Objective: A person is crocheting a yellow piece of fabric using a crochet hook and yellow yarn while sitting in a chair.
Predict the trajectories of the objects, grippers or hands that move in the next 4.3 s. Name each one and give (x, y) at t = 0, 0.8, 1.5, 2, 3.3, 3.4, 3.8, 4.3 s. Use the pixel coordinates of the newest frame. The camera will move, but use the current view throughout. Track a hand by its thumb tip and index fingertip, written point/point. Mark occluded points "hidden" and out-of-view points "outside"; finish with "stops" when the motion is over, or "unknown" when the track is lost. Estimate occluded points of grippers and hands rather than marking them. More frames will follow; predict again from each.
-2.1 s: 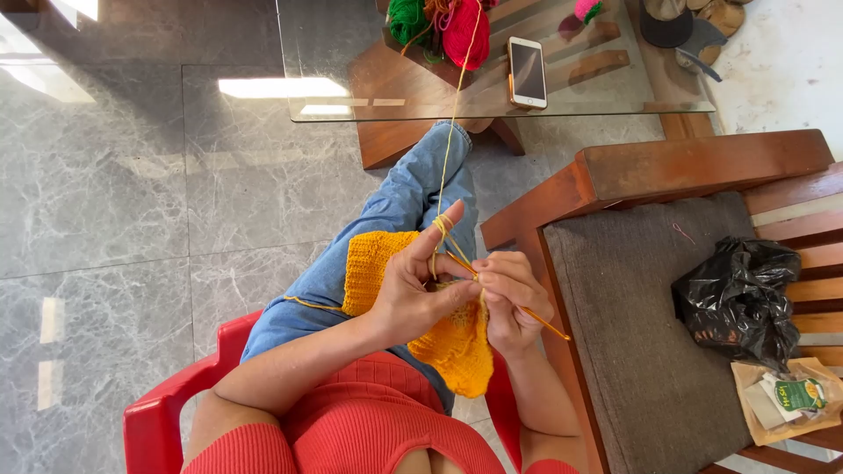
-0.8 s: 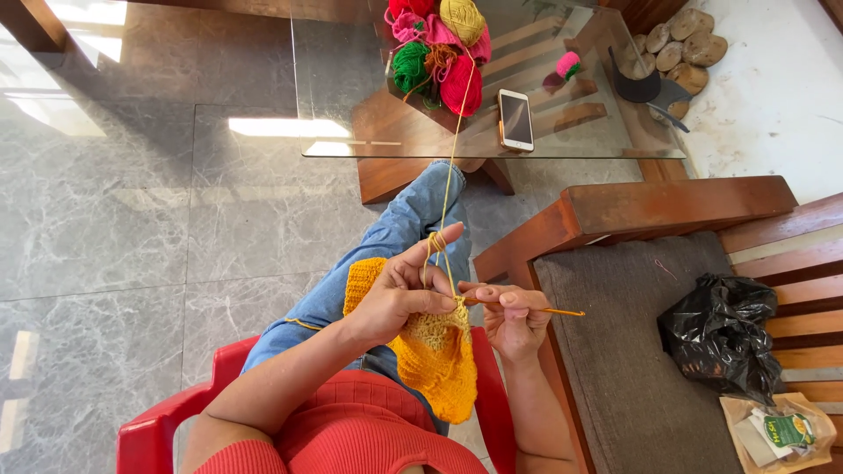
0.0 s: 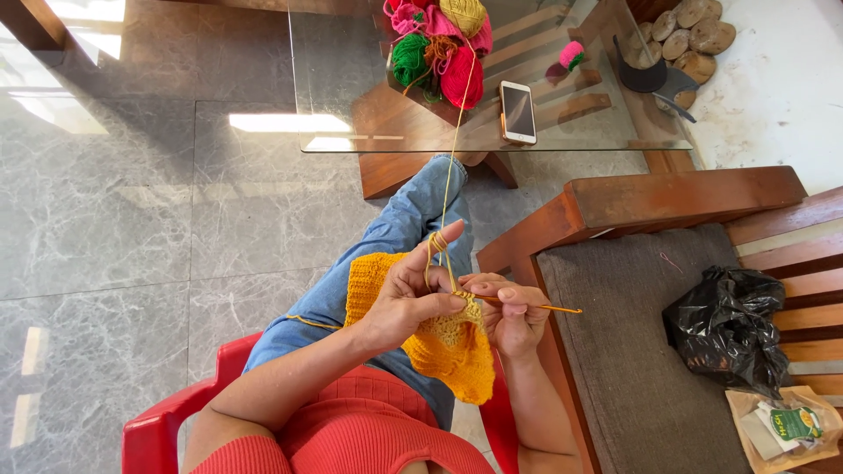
orange crochet hook: (519, 303) (515, 336) (530, 325) (523, 348) (506, 319) (495, 327) (512, 303) (519, 304)
yellow crocheted fabric: (429, 329) (413, 347) (415, 343) (409, 346) (424, 339) (424, 333) (429, 329) (423, 336)
left hand: (461, 302)/(455, 223) (439, 312)/(469, 248) (449, 335)/(473, 236) (436, 348)/(483, 260) (455, 296)/(434, 220) (456, 294)/(424, 220) (463, 301)/(411, 211) (453, 301)/(431, 213)
right hand: (519, 309)/(501, 299) (500, 346)/(486, 339) (518, 331)/(498, 325) (508, 358)/(490, 348) (497, 324)/(483, 309) (476, 323)/(469, 309) (508, 305)/(489, 296) (519, 310)/(498, 303)

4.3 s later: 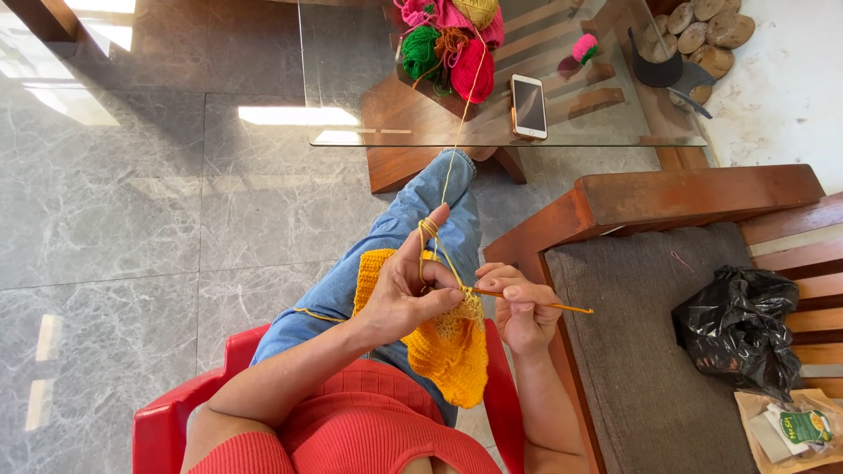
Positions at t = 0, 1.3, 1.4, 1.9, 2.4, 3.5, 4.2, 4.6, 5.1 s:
orange crochet hook: (529, 300) (519, 304) (519, 293) (516, 285) (535, 299) (516, 288) (525, 279) (520, 285) (500, 312)
left hand: (463, 296)/(442, 207) (469, 308)/(414, 206) (467, 304)/(406, 202) (462, 310)/(425, 207) (464, 313)/(444, 212) (433, 255)/(429, 263) (462, 306)/(453, 217) (460, 296)/(460, 218) (451, 290)/(457, 227)
right hand: (529, 307)/(507, 299) (511, 301)/(494, 292) (518, 295)/(501, 290) (524, 286)/(505, 284) (531, 307)/(511, 304) (522, 288)/(505, 291) (526, 277)/(511, 280) (514, 283)/(499, 284) (477, 301)/(469, 293)

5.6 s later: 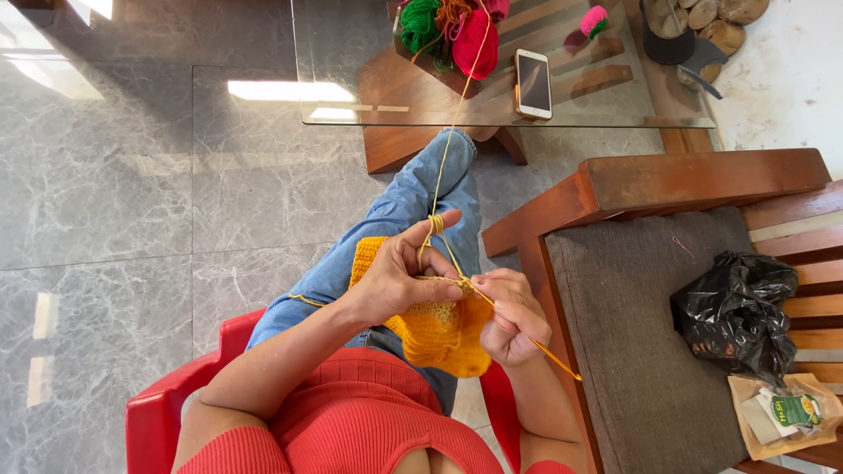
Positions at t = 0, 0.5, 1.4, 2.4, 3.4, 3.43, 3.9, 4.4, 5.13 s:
orange crochet hook: (520, 328) (502, 300) (524, 321) (521, 292) (518, 290) (518, 292) (516, 299) (507, 304) (537, 325)
left hand: (463, 300)/(462, 212) (475, 308)/(479, 232) (473, 304)/(478, 229) (463, 306)/(471, 269) (442, 248)/(424, 252) (437, 256)/(420, 264) (486, 293)/(443, 192) (479, 304)/(447, 198) (465, 311)/(475, 212)
right hand: (498, 321)/(485, 311) (487, 297)/(477, 287) (514, 323)/(503, 308) (528, 295)/(509, 291) (522, 288)/(506, 290) (524, 289)/(507, 291) (507, 297)/(497, 288) (487, 304)/(478, 294) (522, 325)/(508, 307)

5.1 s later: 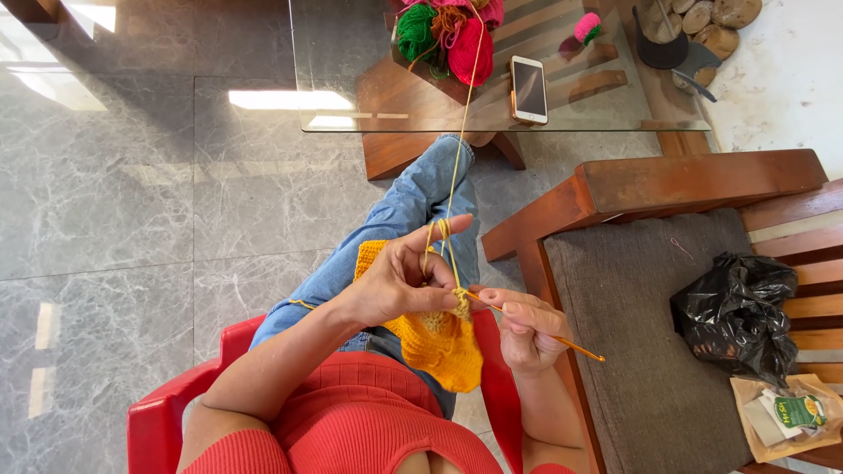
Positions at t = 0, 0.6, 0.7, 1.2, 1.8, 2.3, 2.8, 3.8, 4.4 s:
orange crochet hook: (533, 325) (528, 293) (504, 291) (486, 313) (525, 283) (510, 300) (519, 322) (528, 292) (525, 287)
yellow crocheted fabric: (427, 323) (426, 325) (428, 321) (427, 312) (422, 324) (420, 322) (426, 307) (433, 322) (445, 320)
left hand: (461, 312)/(470, 214) (467, 305)/(477, 238) (473, 298)/(470, 229) (473, 300)/(470, 227) (462, 301)/(478, 250) (456, 290)/(463, 272) (466, 302)/(471, 238) (475, 297)/(477, 259) (455, 295)/(454, 258)
right hand: (519, 325)/(504, 308) (526, 293)/(507, 287) (500, 288)/(486, 288) (465, 301)/(467, 297) (522, 284)/(502, 283) (485, 294)/(473, 284) (497, 318)/(492, 299) (522, 291)/(504, 287) (519, 284)/(505, 283)

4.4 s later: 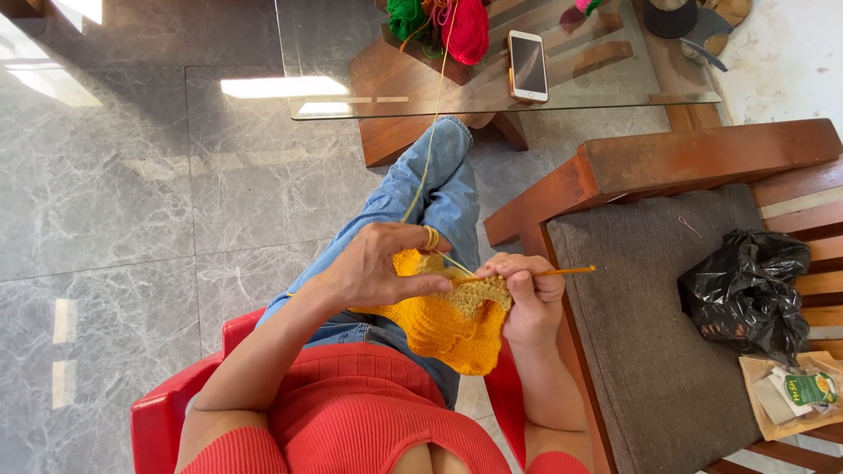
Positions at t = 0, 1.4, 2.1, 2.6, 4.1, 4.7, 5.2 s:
orange crochet hook: (524, 275) (504, 307) (539, 306) (514, 301) (532, 328) (533, 338) (506, 277)
yellow crocheted fabric: (441, 312) (411, 288) (420, 318) (424, 312) (415, 318) (411, 331) (417, 305)
left hand: (450, 287)/(449, 248) (481, 292)/(474, 230) (467, 293)/(470, 273) (477, 291)/(465, 202) (457, 302)/(463, 203) (437, 315)/(479, 238) (473, 271)/(464, 205)
right hand: (517, 273)/(503, 272) (484, 303)/(483, 290) (544, 307)/(527, 300) (497, 300)/(485, 290) (516, 328)/(504, 310) (525, 347)/(506, 331) (493, 271)/(479, 271)

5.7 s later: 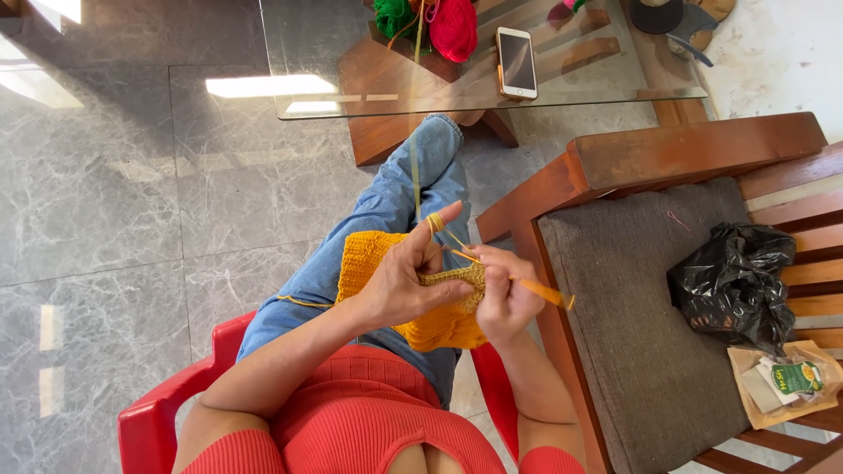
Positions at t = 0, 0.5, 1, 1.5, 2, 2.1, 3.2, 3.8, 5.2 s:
orange crochet hook: (510, 276) (524, 263) (527, 272) (488, 320) (525, 323) (529, 313) (513, 281) (486, 298) (519, 271)
yellow crocheted fabric: (424, 298) (423, 308) (412, 314) (414, 306) (421, 311) (420, 311) (430, 308) (413, 305) (429, 317)
left hand: (467, 286)/(453, 201) (468, 294)/(477, 232) (449, 282)/(470, 253) (459, 267)/(462, 244) (460, 288)/(467, 254) (458, 290)/(465, 266) (425, 243)/(416, 252) (475, 280)/(464, 213) (455, 286)/(460, 270)
right hand: (490, 261)/(484, 258) (530, 262)/(509, 264) (524, 274)/(508, 274) (462, 299)/(468, 285) (516, 321)/(508, 302) (527, 307)/(514, 299) (519, 277)/(499, 283) (465, 281)/(468, 276) (523, 267)/(503, 270)

